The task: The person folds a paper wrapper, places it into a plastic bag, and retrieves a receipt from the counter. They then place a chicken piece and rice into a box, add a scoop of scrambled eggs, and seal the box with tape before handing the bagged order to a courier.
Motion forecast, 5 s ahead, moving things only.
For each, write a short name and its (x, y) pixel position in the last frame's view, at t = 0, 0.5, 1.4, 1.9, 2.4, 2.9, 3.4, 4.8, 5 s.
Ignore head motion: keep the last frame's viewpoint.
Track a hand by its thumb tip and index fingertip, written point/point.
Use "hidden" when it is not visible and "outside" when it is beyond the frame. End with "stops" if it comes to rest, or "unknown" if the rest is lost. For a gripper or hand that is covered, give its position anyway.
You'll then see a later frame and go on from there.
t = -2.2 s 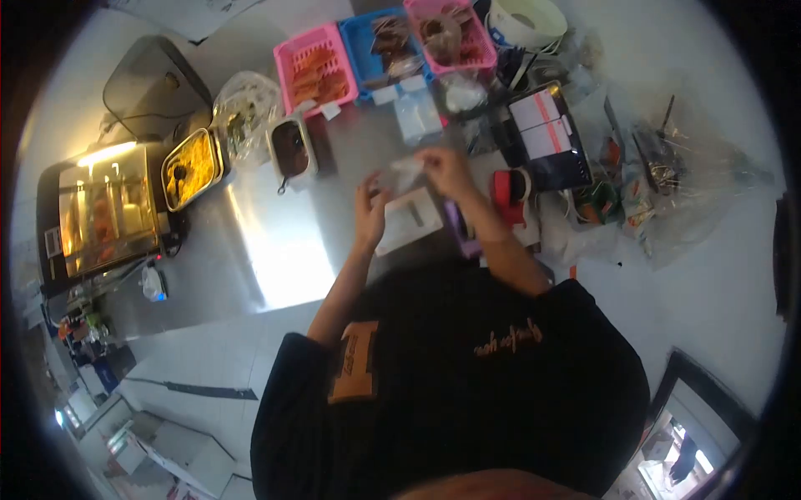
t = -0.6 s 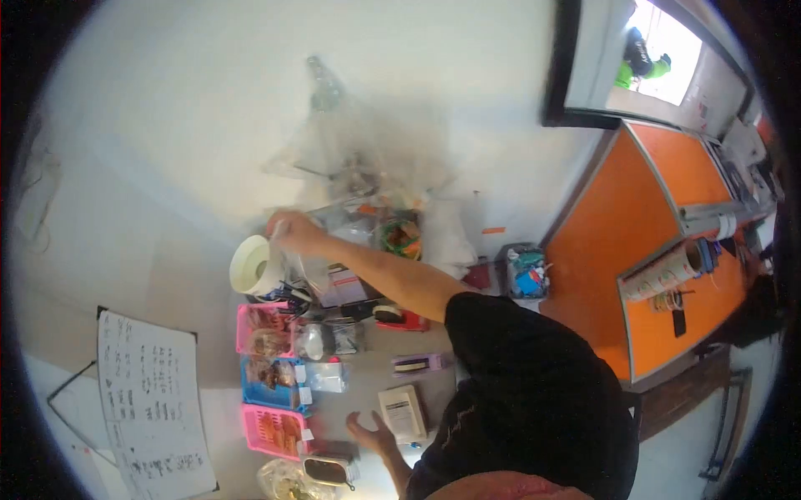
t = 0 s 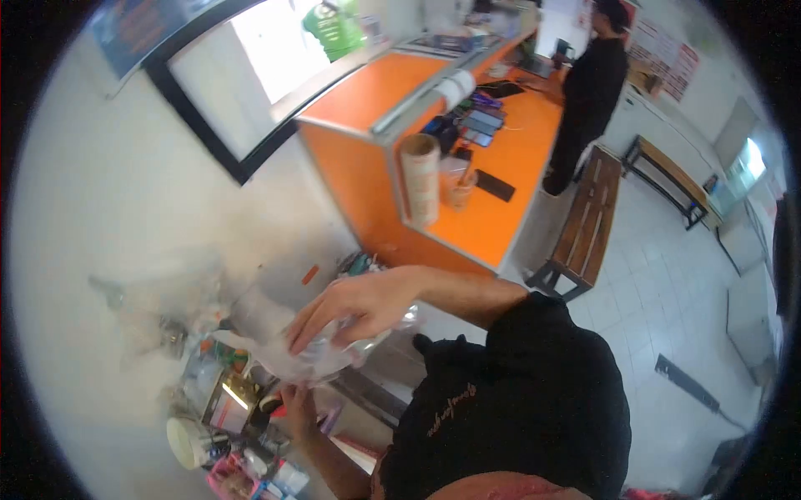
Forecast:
white and red food box: (357, 457) (357, 457) (357, 457) (357, 457) (357, 457) (357, 457) (357, 457) outside outside
clear plastic carrier bag: (307, 350) (540, 236) (597, 175) (592, 184) (602, 161) (571, 323) (509, 467) outside outside
left hand: (300, 382)/(291, 365) (509, 263)/(508, 261) (563, 156)/(560, 158) (557, 176)/(558, 171) (586, 206)/(586, 199) (573, 354)/(569, 342) outside/(503, 492) outside outside
right hand: (341, 349)/(298, 354) (578, 206)/(572, 186) (634, 194)/(639, 189) (623, 190)/(623, 178) (622, 194)/(618, 186) (585, 295)/(577, 299) (509, 473)/(498, 476) outside outside

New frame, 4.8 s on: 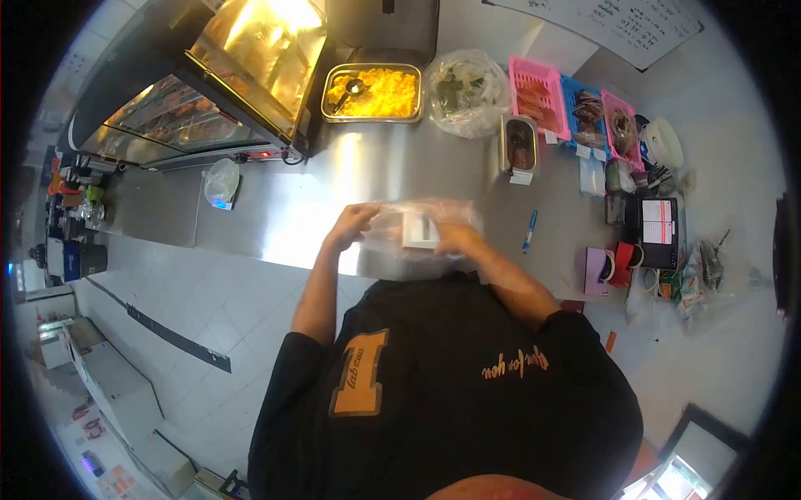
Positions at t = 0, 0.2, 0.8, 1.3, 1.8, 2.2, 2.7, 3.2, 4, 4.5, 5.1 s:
white and red food box: (421, 229) (420, 230) (433, 234) (451, 235) (458, 253) (458, 242) (453, 242) (480, 232) (514, 229) (477, 250) (470, 251)
clear plastic carrier bag: (419, 234) (430, 225) (421, 229) (444, 234) (458, 251) (453, 242) (467, 210) (464, 221) (508, 212) (481, 245) (469, 247)
left hand: (378, 208)/(382, 210) (403, 206)/(395, 192) (441, 247)/(441, 229) (445, 250)/(457, 232) (402, 219)/(412, 217) (412, 203)/(431, 198) (460, 234)/(460, 208) (474, 201)/(478, 186) (514, 185)/(503, 183) (479, 251)/(466, 249) (471, 250)/(458, 243)
right hand: (436, 254)/(420, 212) (439, 246)/(413, 215) (479, 213)/(489, 219) (492, 231)/(495, 226) (542, 228)/(547, 223) (550, 223)/(551, 206) (450, 217)/(462, 190) (448, 247)/(464, 218) (630, 232)/(626, 229) (621, 202)/(622, 200) (663, 212)/(660, 211)

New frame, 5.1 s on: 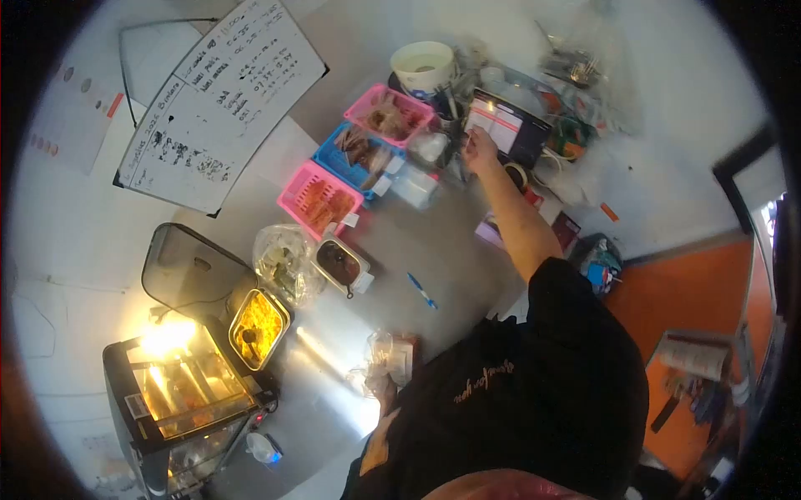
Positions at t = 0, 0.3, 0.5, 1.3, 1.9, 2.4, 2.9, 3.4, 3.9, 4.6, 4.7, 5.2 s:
white and red food box: (394, 361) (424, 362) (478, 378) (637, 437) (648, 430) (648, 429) (643, 424) (648, 428) (649, 429) (650, 424) stops
clear plastic carrier bag: (388, 364) (414, 357) (469, 367) (647, 431) (652, 422) (652, 422) (651, 419) (655, 421) (655, 422) (658, 420) stops
thin bag tie: (463, 152) (484, 428) (511, 463) (645, 433) (636, 430) (646, 422) (641, 419) (642, 420) (645, 422) (643, 422) (640, 419) hidden
left hand: (388, 367)/(382, 367) (410, 354)/(405, 345) (467, 357)/(462, 350) (633, 423)/(639, 418) (640, 426)/(641, 423) (646, 420)/(642, 419) (639, 414)/(638, 413) (643, 415)/(640, 415) (649, 419)/(646, 414) (648, 416)/(643, 412) (642, 414)/(639, 411) (650, 419)/(650, 404)
right hand: (472, 127)/(469, 130) (494, 421)/(486, 415) (514, 465)/(510, 461) (651, 434)/(649, 430) (638, 435)/(635, 433) (653, 424)/(650, 421) (648, 425)/(644, 425) (649, 424)/(644, 424) (654, 423)/(648, 422) (647, 430)/(647, 431) (645, 428)/(644, 430) (718, 415)/(719, 413)

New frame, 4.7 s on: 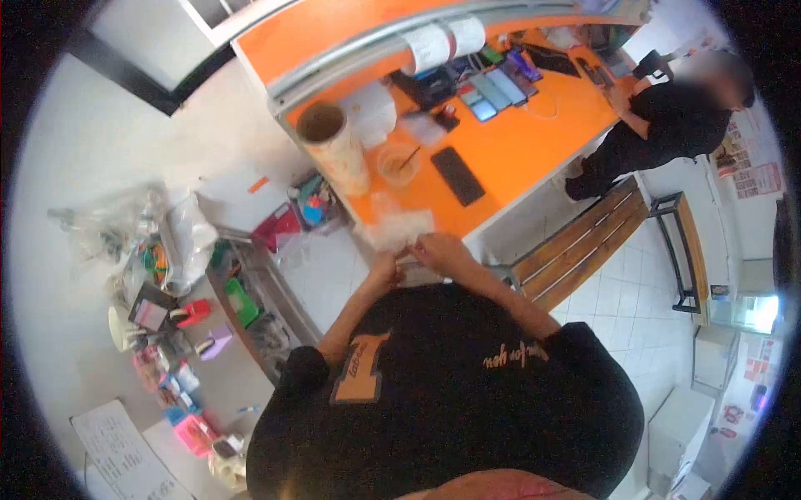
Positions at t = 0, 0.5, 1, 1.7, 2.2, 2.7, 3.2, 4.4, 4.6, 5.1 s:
printed paper receipt: (428, 46) (428, 46) (246, 353) (193, 466) (192, 432) (220, 395) (225, 409) (270, 335) (399, 295) (428, 265)
left hand: (402, 245)/(405, 243) (410, 237)/(398, 228) (248, 413)/(234, 373) (188, 464)/(185, 452) (190, 429)/(192, 419) (218, 393)/(225, 388) (231, 404)/(233, 397) (231, 312)/(240, 299) (352, 248)/(366, 240) (426, 225)/(422, 223)
right hand: (415, 251)/(424, 248) (426, 114)/(433, 105) (235, 372)/(230, 370) (223, 355)/(209, 342) (223, 360)/(224, 356) (210, 360)/(215, 361) (199, 341)/(199, 331) (307, 371)/(320, 372) (420, 362)/(422, 365) (426, 313)/(425, 316)

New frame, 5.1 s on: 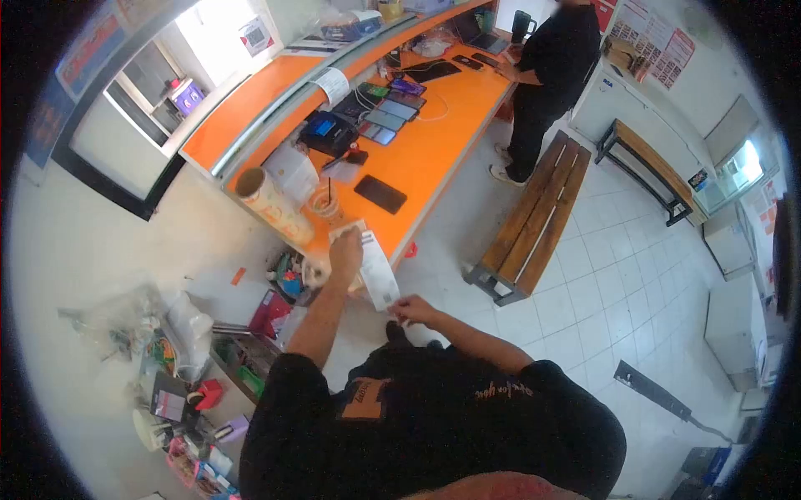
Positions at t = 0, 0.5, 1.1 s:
white and red food box: (354, 256) (349, 285) (421, 252)
clear plastic carrier bag: (349, 256) (345, 286) (415, 253)
printed paper receipt: (374, 266) (362, 265) (428, 245)
left hand: (358, 235)/(355, 235) (334, 245)/(330, 250) (381, 248)/(393, 257)
right hand: (389, 308)/(392, 313) (384, 290)/(392, 290) (451, 239)/(447, 242)

